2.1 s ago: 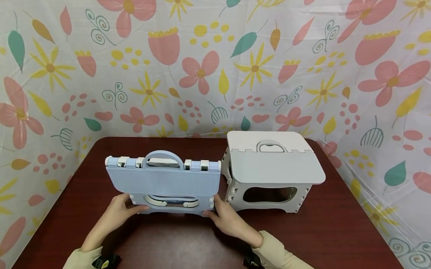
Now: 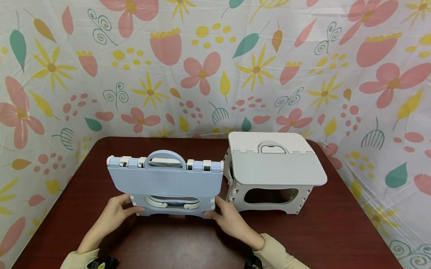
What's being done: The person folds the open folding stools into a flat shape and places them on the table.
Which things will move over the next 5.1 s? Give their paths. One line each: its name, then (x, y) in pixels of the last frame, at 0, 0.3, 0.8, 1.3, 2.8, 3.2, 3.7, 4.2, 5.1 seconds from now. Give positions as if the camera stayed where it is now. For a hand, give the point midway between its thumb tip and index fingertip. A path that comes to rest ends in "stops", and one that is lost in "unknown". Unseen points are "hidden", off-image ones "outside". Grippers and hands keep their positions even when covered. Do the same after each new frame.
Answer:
light blue folding stool: (168, 189) (167, 188) (168, 187) (168, 186) (171, 183) (171, 182) (173, 181) (173, 179) (174, 176)

